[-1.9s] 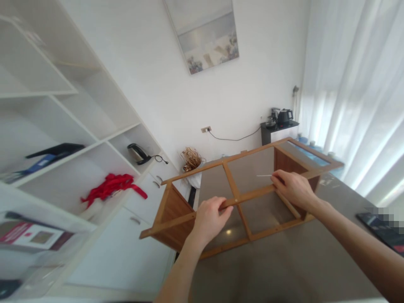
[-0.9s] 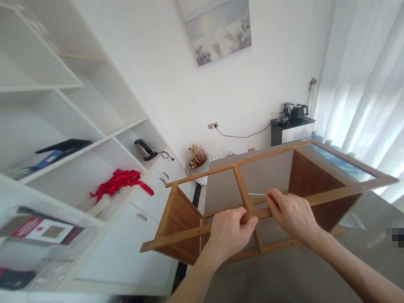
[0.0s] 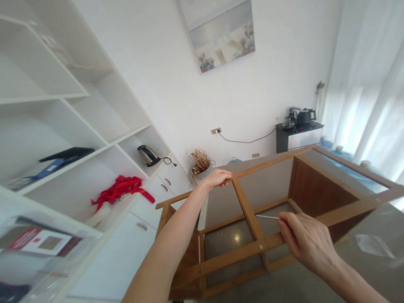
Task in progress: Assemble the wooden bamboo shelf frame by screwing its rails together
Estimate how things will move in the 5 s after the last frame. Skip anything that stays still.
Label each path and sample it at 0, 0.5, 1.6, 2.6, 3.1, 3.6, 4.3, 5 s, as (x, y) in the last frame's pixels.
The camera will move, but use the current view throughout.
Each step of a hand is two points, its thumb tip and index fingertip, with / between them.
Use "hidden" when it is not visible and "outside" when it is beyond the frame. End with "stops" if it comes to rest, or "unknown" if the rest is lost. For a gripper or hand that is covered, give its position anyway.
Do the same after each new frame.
bamboo shelf frame: (258, 234) (259, 229) (253, 238) (262, 236) (273, 233) (283, 239) (297, 235) (295, 220)
silver hex key: (269, 217) (267, 209) (242, 225) (277, 202) (319, 245) (320, 255) (377, 269) hidden
left hand: (230, 177)/(233, 178) (231, 176)/(232, 182) (261, 252)/(260, 254) (263, 255)/(256, 243) (284, 227)/(285, 231) (287, 231)/(289, 233) (289, 228)/(292, 232) (286, 222)/(288, 228)
right hand: (281, 223)/(280, 221) (280, 214)/(279, 215) (254, 228)/(258, 232) (290, 212)/(292, 213) (341, 270)/(333, 270) (345, 283)/(338, 288) (387, 273)/(381, 282) unknown

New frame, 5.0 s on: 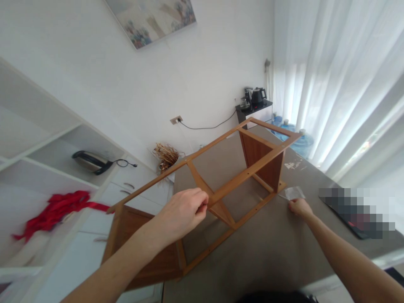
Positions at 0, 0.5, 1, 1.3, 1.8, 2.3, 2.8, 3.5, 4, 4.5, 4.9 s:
bamboo shelf frame: (210, 202) (206, 205) (199, 211) (193, 213) (191, 214) stops
left hand: (201, 207)/(202, 212) (204, 206)/(200, 211) (206, 207)/(203, 211) (205, 210)/(203, 214) (196, 226)/(193, 228) stops

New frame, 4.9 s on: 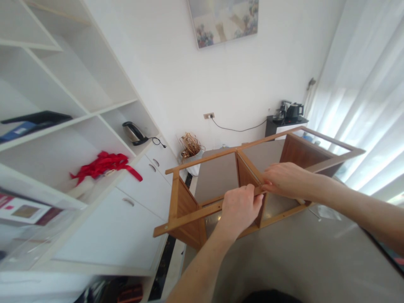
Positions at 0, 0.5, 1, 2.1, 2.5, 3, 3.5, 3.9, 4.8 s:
right hand: (265, 184)/(274, 188) (263, 185)/(274, 189) (264, 185)/(275, 189) (267, 186)/(270, 189) (272, 186)/(272, 191) (265, 183)/(274, 188) (268, 187)/(267, 191) (267, 186)/(271, 190) (272, 189)/(271, 194)

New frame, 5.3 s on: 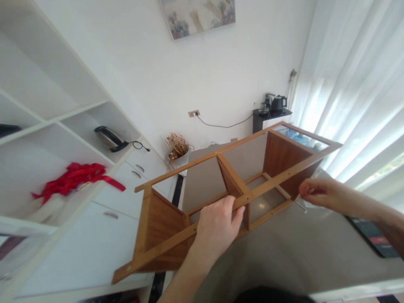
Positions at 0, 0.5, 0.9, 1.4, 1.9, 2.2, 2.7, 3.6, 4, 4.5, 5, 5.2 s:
bamboo shelf frame: (235, 195) (235, 194) (227, 177) (224, 180) stops
small clear plastic bag: (312, 203) (312, 203) (314, 201) (312, 203) (312, 197) (303, 206) (277, 215) (275, 216) (275, 222) (274, 226) (267, 232) (267, 235)
left hand: (240, 208)/(234, 214) (238, 203)/(231, 202) (226, 181)/(218, 181) (222, 190)/(212, 189) (266, 199)/(266, 194) (294, 217)/(290, 217) (275, 217)/(272, 221) (271, 219)/(269, 220) (272, 227)/(270, 227) (277, 228)/(274, 228) (268, 235)/(263, 236) (267, 236)/(263, 236)
right hand: (302, 199)/(301, 200) (309, 206)/(309, 207) (309, 207)/(306, 207) (318, 201)/(319, 202) (320, 196)/(320, 200) (309, 204)/(306, 208) (297, 195)/(300, 199) (283, 217)/(284, 218) (282, 218)/(282, 227) (277, 228)/(278, 236) (273, 234)/(272, 240) (275, 236)/(268, 237)

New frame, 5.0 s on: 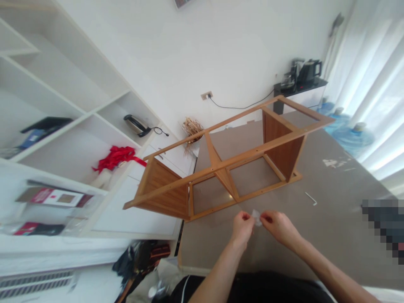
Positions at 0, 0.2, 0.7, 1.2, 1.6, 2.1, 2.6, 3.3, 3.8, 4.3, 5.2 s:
small clear plastic bag: (256, 217) (256, 220) (256, 218) (240, 217) (234, 217) (233, 216) (234, 213) (245, 210) (245, 211) (246, 212) (249, 220)
left hand: (258, 220)/(253, 221) (257, 220)/(254, 220) (255, 221)/(256, 215) (234, 217)/(241, 215) (229, 221)/(235, 219) (228, 220)/(235, 217) (231, 222)/(234, 218) (231, 215)/(238, 218) (243, 218)/(240, 218) (246, 218)/(246, 219) (246, 225)/(246, 232)
right hand: (263, 220)/(261, 225) (264, 222)/(258, 222) (265, 215)/(263, 220) (242, 220)/(243, 224) (231, 217)/(232, 218) (226, 214)/(227, 215) (230, 209)/(231, 208) (251, 206)/(253, 206) (242, 219)/(237, 216) (248, 220)/(243, 217) (255, 221)/(256, 227)

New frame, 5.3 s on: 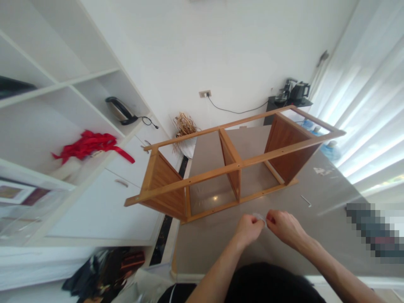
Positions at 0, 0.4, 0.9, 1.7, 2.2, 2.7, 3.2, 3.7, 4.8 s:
silver hex key: (307, 201) (307, 201) (304, 201) (298, 199) (279, 200) (261, 201) (254, 160) (237, 160) (233, 157)
small clear plastic bag: (260, 219) (268, 224) (298, 197) (305, 188) stops
left hand: (261, 224)/(262, 229) (266, 226)/(266, 229) (260, 220)/(264, 219) (262, 218)/(263, 212) (261, 208)/(263, 204) (256, 209)/(259, 200) (229, 175)/(230, 166) (231, 176)/(229, 173) (227, 169)/(230, 157)
right hand: (271, 221)/(271, 226) (274, 217)/(273, 224) (307, 195)/(306, 199) (300, 205)/(300, 208) (277, 208)/(272, 209) (260, 209)/(256, 211) (251, 167)/(252, 170) (237, 165)/(246, 169) (236, 160)/(238, 165)

